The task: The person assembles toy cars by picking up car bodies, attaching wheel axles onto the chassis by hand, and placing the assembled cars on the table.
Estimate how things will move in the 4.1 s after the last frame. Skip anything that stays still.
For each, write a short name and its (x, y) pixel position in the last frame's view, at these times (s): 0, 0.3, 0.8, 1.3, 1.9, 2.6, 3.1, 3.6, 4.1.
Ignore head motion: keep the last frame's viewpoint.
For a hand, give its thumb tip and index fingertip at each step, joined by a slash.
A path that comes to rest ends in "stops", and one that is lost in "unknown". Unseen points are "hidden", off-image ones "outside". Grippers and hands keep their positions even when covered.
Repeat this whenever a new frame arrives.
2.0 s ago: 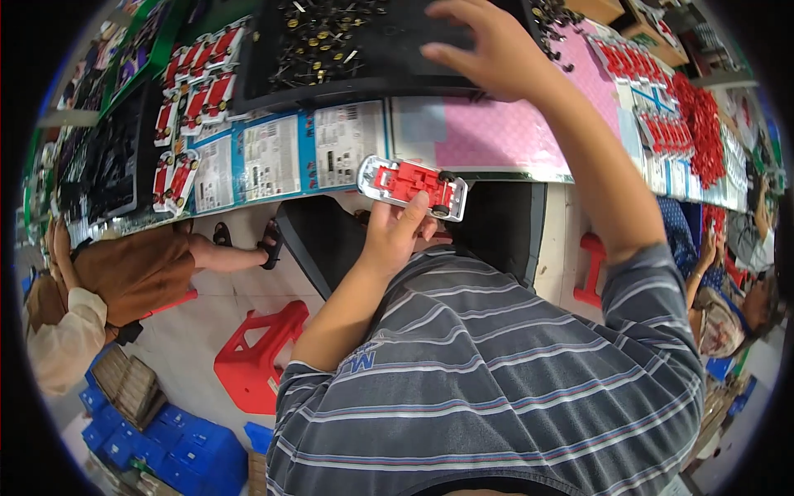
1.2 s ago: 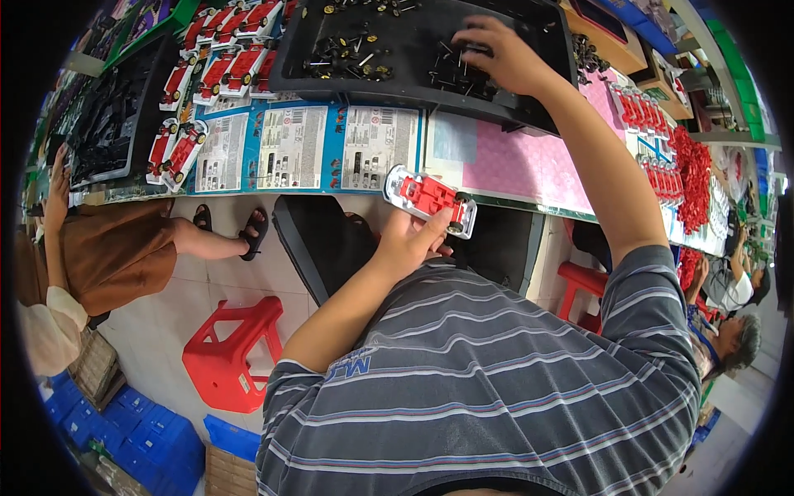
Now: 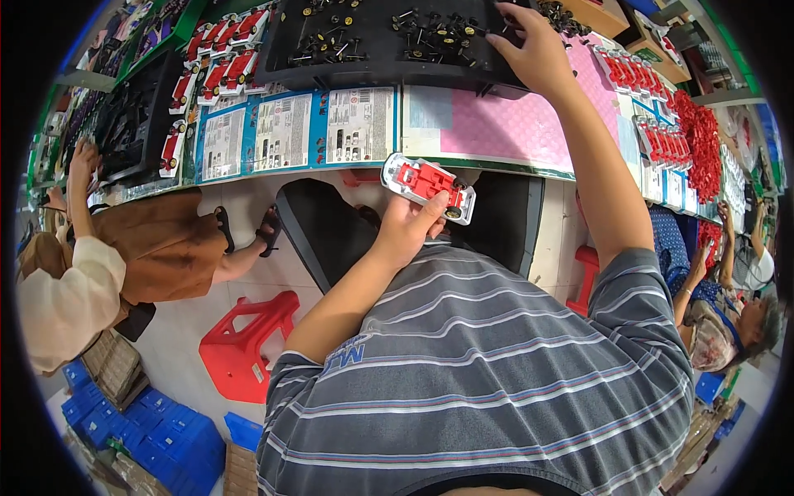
red and white toy car: (428, 187) (423, 173) (413, 174) (330, 183) (197, 146) (189, 148) (171, 150) stops
red and white toy car: hidden hidden hidden hidden hidden (629, 133) (596, 132) (432, 185) (429, 186)
black wheel axle: (509, 27) (426, 154) (400, 169) (308, 165) hidden hidden hidden hidden hidden
left hand: (445, 195)/(443, 176) (448, 200)/(447, 190) (446, 207)/(444, 195) (317, 183)/(327, 167) (187, 141)/(186, 145) (196, 158)/(165, 166) (439, 179)/(443, 167) (447, 200)/(448, 170) (446, 196)/(445, 172)
right hand: (492, 38)/(503, 14) (424, 190)/(427, 133) (396, 201)/(406, 147) (508, 129)/(516, 115) (556, 129)/(559, 125) (625, 145)/(638, 131) (591, 147)/(599, 135) (569, 74)/(570, 68) (564, 85)/(587, 86)

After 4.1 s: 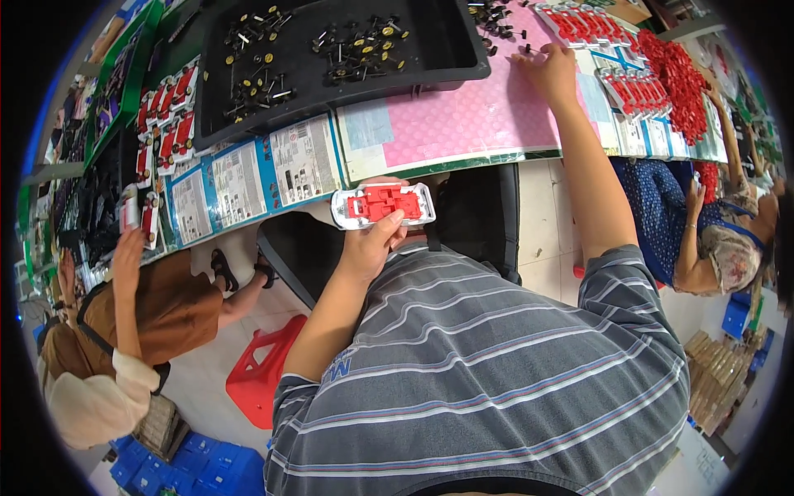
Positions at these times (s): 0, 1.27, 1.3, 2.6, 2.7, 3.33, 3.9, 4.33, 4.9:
red and white toy car: (383, 205) (374, 210) (370, 212) (346, 197) (352, 192) (353, 210) (254, 215) (193, 205) (171, 203)
black wheel axle: (526, 51) hidden hidden (390, 186) (397, 183) (334, 196) (287, 209) (211, 210) hidden
black wheel axle: hidden hidden hidden (403, 77) (384, 130) (331, 212) (242, 195) (184, 192) hidden
left hand: (402, 212)/(399, 185) (369, 205)/(380, 183) (367, 205)/(377, 184) (369, 203)/(361, 166) (375, 201)/(367, 163) (385, 222)/(389, 205) (247, 210)/(256, 190) (188, 201)/(196, 200) (172, 202)/(167, 213)
right hand: (518, 55)/(544, 50) (409, 235)/(398, 196) (407, 237)/(396, 199) (417, 81)/(424, 78) (396, 148)/(405, 136) (355, 225)/(357, 192) (520, 93)/(525, 94) stops

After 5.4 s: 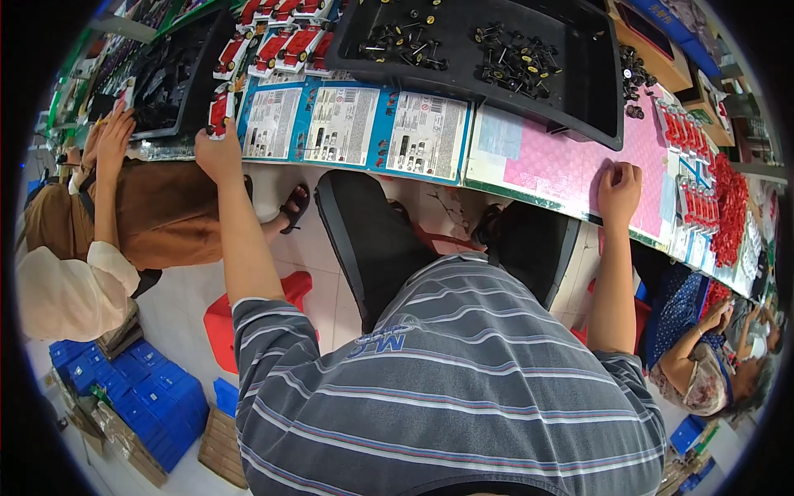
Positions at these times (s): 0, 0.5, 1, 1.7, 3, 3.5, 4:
red and white toy car: hidden (691, 204) (682, 213) (587, 237) (540, 207) (524, 207) (541, 235)
black wheel axle: hidden hidden (626, 123) (618, 121) (525, 208) (523, 211) (537, 226)
left hand: (231, 118)/(204, 129) (280, 155)/(262, 152) (495, 200)/(496, 196) (521, 231)/(522, 212) (507, 214)/(502, 185) (507, 221)/(506, 202) (522, 227)/(520, 215)
right hand: (612, 168)/(616, 168) (675, 215)/(687, 213) (669, 235)/(671, 231) (610, 128)/(616, 112) (524, 229)/(537, 179) (543, 63)/(541, 48) (530, 88)/(524, 68)

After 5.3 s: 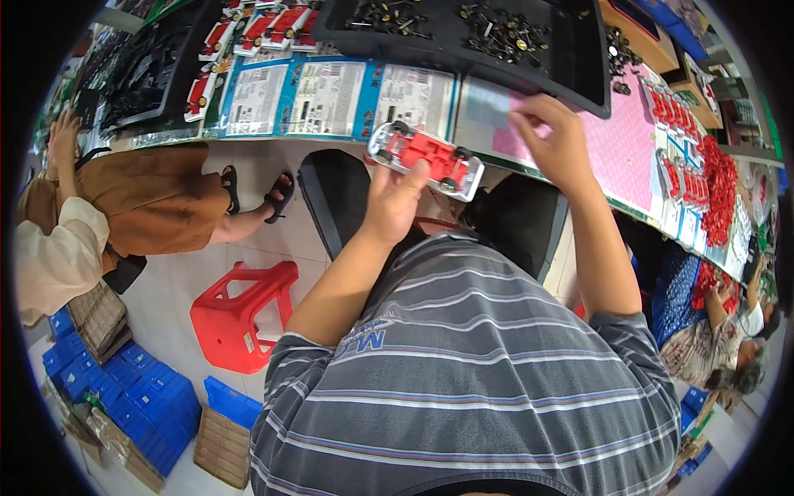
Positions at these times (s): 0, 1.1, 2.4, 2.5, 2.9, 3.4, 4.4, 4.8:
red and white toy car: (426, 160) (222, 87) (213, 86) stops
red and white toy car: hidden hidden (662, 183) (581, 180) (467, 160) (460, 171) (465, 163) (470, 161)
black wheel axle: hidden hidden hidden hidden hidden (625, 129) (501, 177) (504, 179)
left hand: (420, 159)/(418, 127) (236, 89)/(204, 97) (522, 211)/(522, 186) (540, 214)/(535, 176) (478, 161)/(478, 145) (484, 174)/(485, 170) (476, 174)/(482, 154) (473, 167)/(489, 149)
right hand: (516, 118)/(521, 114) (559, 125)/(565, 127) (651, 216)/(655, 212) (583, 226)/(598, 211) (607, 104)/(614, 95) (623, 126)/(622, 117) (478, 205)/(502, 156) (477, 207)/(503, 157)

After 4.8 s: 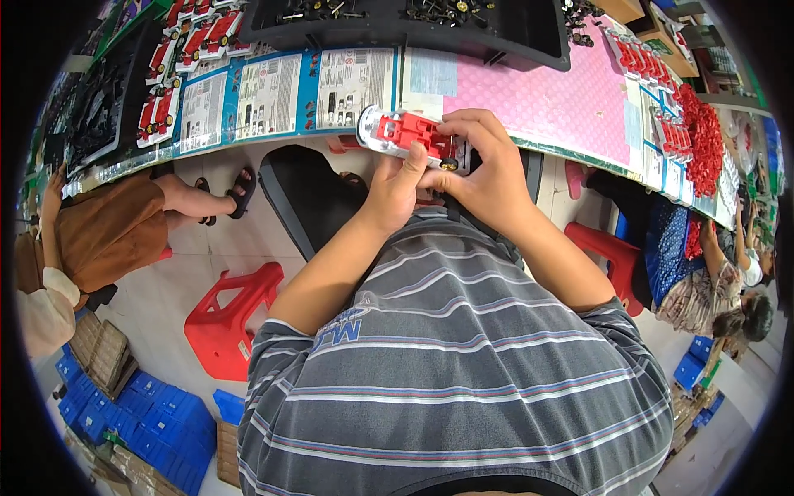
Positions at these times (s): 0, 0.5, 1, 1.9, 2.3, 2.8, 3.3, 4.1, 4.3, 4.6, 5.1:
red and white toy car: (412, 136) (401, 136) (402, 129) (292, 130) (191, 123) (176, 108) (168, 115) (155, 118) stops
red and white toy car: hidden hidden hidden hidden hidden hidden hidden (646, 135) (526, 144) (470, 142) (446, 137)
black wheel axle: (450, 149) (435, 142) (437, 136) (311, 140) hidden hidden hidden hidden hidden hidden hidden
black wheel axle: hidden outside (449, 74) (262, 115) hidden hidden hidden hidden hidden hidden hidden
black wheel axle: hidden hidden hidden hidden hidden hidden hidden (576, 48) (576, 48) (564, 48) (555, 121)
left hand: (413, 142)/(433, 121) (394, 137)/(417, 124) (411, 132)/(423, 120) (269, 130)/(279, 113) (173, 121)/(185, 119) (174, 106)/(159, 120) (182, 120)/(155, 127) (459, 138)/(454, 125) (517, 149)/(510, 120) (476, 136)/(479, 120) (456, 137)/(459, 128)
right hand: (426, 183)/(446, 126) (454, 8)/(462, 1) (448, 95)/(464, 73) (523, 100)/(529, 100) (536, 107)/(542, 107) (535, 109)/(541, 109) (538, 118)/(541, 112) (654, 155)/(655, 152) (587, 172)/(590, 166) (569, 63)/(571, 50) (538, 147)/(545, 135)

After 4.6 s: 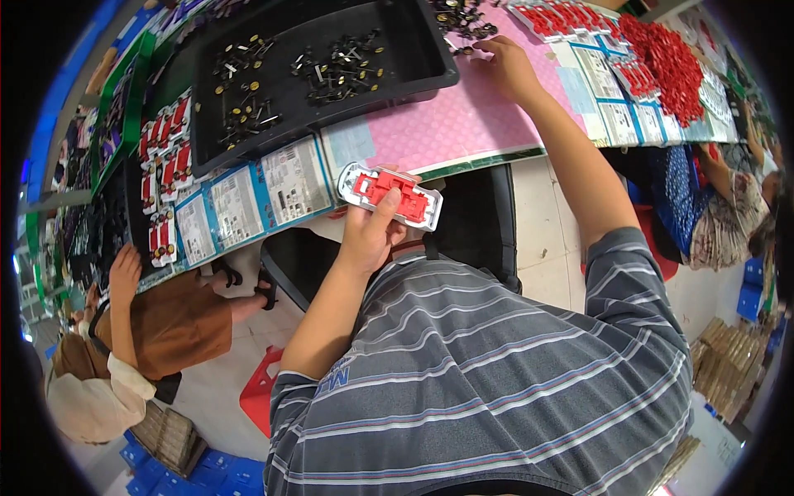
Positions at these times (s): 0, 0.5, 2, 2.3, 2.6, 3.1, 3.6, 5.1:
red and white toy car: (391, 196) (338, 212) (291, 224) (296, 230) (260, 253) (189, 233) (170, 233) (174, 233)
black wheel axle: (464, 51) (444, 147) (377, 211) (345, 221) (320, 230) hidden hidden hidden
black wheel axle: hidden hidden (336, 169) (328, 208) (278, 219) hidden hidden hidden
left hand: (390, 191)/(396, 170) (376, 198)/(380, 186) (366, 200)/(367, 186) (378, 217)/(376, 205) (291, 227)/(302, 209) (174, 227)/(187, 223) (186, 225)/(166, 241) (329, 199)/(329, 193)
right hand: (481, 61)/(477, 46) (457, 172)/(460, 156) (356, 173)/(358, 150) (343, 222)/(340, 192) (380, 162)/(385, 148) (452, 104)/(464, 105) (454, 106)/(465, 105) (629, 100)/(635, 93)

